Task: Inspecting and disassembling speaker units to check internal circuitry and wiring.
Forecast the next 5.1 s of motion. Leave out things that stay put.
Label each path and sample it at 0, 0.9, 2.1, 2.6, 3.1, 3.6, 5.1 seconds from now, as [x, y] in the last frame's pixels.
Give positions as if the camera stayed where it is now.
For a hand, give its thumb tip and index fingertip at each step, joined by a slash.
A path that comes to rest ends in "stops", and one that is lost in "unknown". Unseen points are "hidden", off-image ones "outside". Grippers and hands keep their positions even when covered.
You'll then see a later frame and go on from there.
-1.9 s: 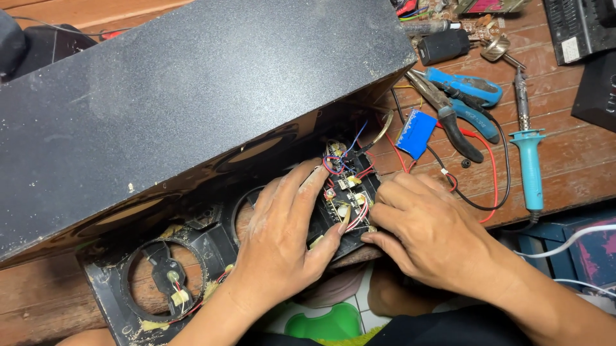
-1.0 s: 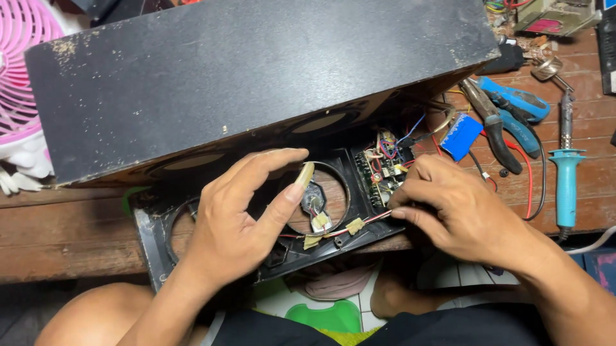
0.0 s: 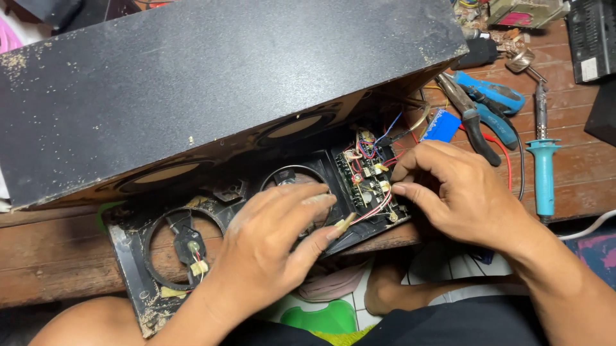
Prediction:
black speaker front panel with circuit board: [258, 227] [259, 226] [256, 225] [266, 223] [268, 221] [264, 224] [271, 218]
left hand: [335, 227]/[330, 201] [353, 227]/[344, 222] [360, 231]/[353, 221] [372, 283]/[360, 273] [364, 278]/[357, 275] [369, 279]/[364, 271] [334, 297]/[335, 288]
right hand: [395, 185]/[403, 183] [395, 195]/[398, 187] [398, 187]/[400, 196] [390, 194]/[393, 191] [390, 194]/[392, 191] [400, 195]/[395, 194] [369, 236]/[385, 218]

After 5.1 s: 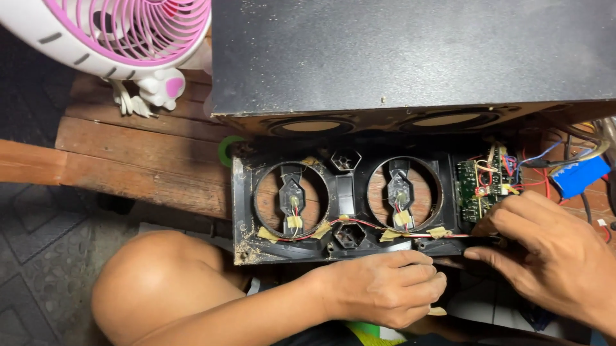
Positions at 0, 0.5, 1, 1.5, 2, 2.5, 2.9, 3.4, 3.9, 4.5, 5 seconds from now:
black speaker front panel with circuit board: [371, 202] [374, 198] [373, 209] [388, 203] [388, 204] [381, 204] [381, 204] [381, 204] [380, 204] stops
left hand: [437, 299]/[428, 291] [428, 291]/[423, 289] [473, 318]/[444, 305] [511, 266]/[507, 239] [488, 258]/[485, 230] [488, 262]/[484, 232] [487, 265]/[482, 232] stops
right hand: [468, 253]/[492, 241] [469, 256]/[479, 238] [530, 227]/[541, 218] [523, 225]/[549, 227] [523, 228]/[540, 225] [515, 223]/[533, 219] [511, 225]/[527, 215] [512, 226]/[524, 221] [510, 226]/[524, 221] [511, 225]/[524, 216] [519, 209]/[522, 192]

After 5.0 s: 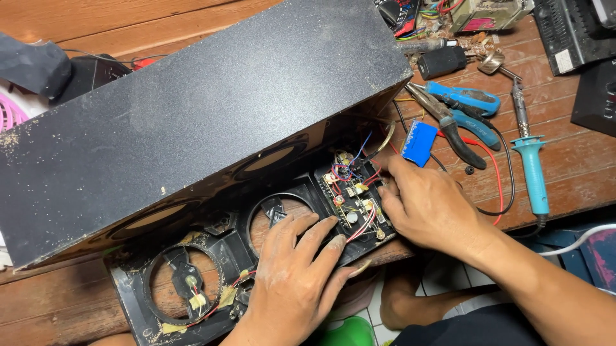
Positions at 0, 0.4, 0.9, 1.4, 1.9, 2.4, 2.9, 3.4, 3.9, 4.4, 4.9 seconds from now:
black speaker front panel with circuit board: [254, 248] [266, 259] [254, 270] [254, 268] [255, 265] [257, 265] [256, 257] stops
left hand: [357, 266]/[341, 239] [336, 273]/[342, 262] [318, 297]/[327, 278] [323, 285]/[330, 273] [330, 279]/[334, 265] [328, 274]/[334, 262] [333, 262]/[338, 254] [337, 259]/[341, 250] [338, 258]/[342, 249] [338, 258]/[340, 250] [328, 257]/[334, 257]
right hand: [388, 190]/[386, 174] [406, 214]/[380, 170] [387, 221]/[371, 162] [389, 219]/[370, 167] [390, 215]/[373, 169] [395, 213]/[371, 169] [398, 210]/[377, 165] [396, 206]/[377, 163] [398, 202]/[383, 164] [398, 201]/[380, 164] [393, 190]/[387, 168]

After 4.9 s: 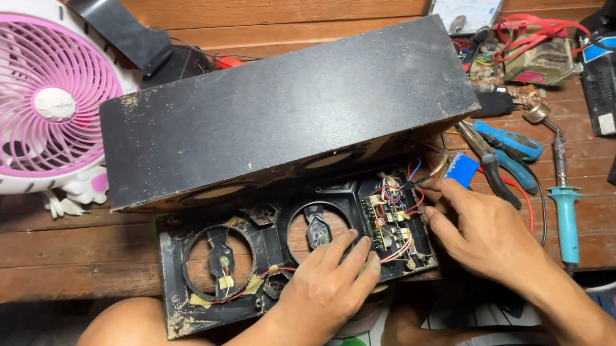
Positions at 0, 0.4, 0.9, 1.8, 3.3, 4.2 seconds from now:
left hand: [368, 258]/[372, 259] [380, 280]/[370, 263] [360, 264]/[364, 265] [222, 194]/[151, 156] [341, 262]/[316, 218] [368, 271]/[356, 217]
right hand: [431, 211]/[427, 190] [367, 194]/[416, 127] [335, 145]/[359, 98] [336, 166]/[357, 100] [459, 177]/[476, 150] [428, 238]/[426, 210]

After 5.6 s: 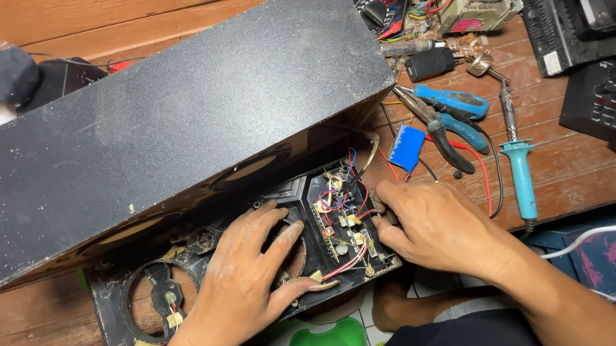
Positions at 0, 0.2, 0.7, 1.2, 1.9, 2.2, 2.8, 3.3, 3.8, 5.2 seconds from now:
black speaker front panel with circuit board: [241, 266] [244, 267] [251, 269] [248, 279] [254, 279] [258, 279] [262, 279] [253, 281] [248, 283] [253, 281]
left hand: [320, 282]/[297, 226] [320, 287]/[299, 226] [329, 325]/[314, 254] [307, 299]/[315, 282] [310, 311]/[312, 297] [312, 310]/[312, 300] [323, 307]/[319, 300] [306, 310]/[311, 297] [302, 318]/[306, 302] [313, 310]/[316, 299]
right hand: [379, 221]/[399, 212] [381, 222]/[402, 214] [393, 229]/[402, 230] [382, 218]/[388, 233] [351, 212]/[332, 187] [346, 213]/[324, 180] [353, 199]/[327, 216] [350, 233]/[342, 190] [359, 213]/[348, 192] [355, 211]/[349, 197]

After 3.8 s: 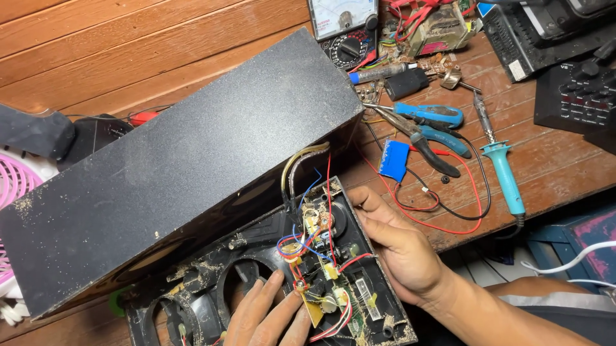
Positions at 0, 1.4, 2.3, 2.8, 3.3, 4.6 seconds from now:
left hand: [311, 318]/[312, 303] [321, 311]/[322, 300] [318, 315]/[321, 303] [315, 321]/[318, 304] [316, 314]/[321, 302] [329, 330]/[325, 308]
right hand: [354, 220]/[343, 202] [350, 218]/[345, 207] [349, 221]/[332, 202] [351, 232]/[352, 209] [357, 210]/[338, 197] [349, 238]/[330, 202]

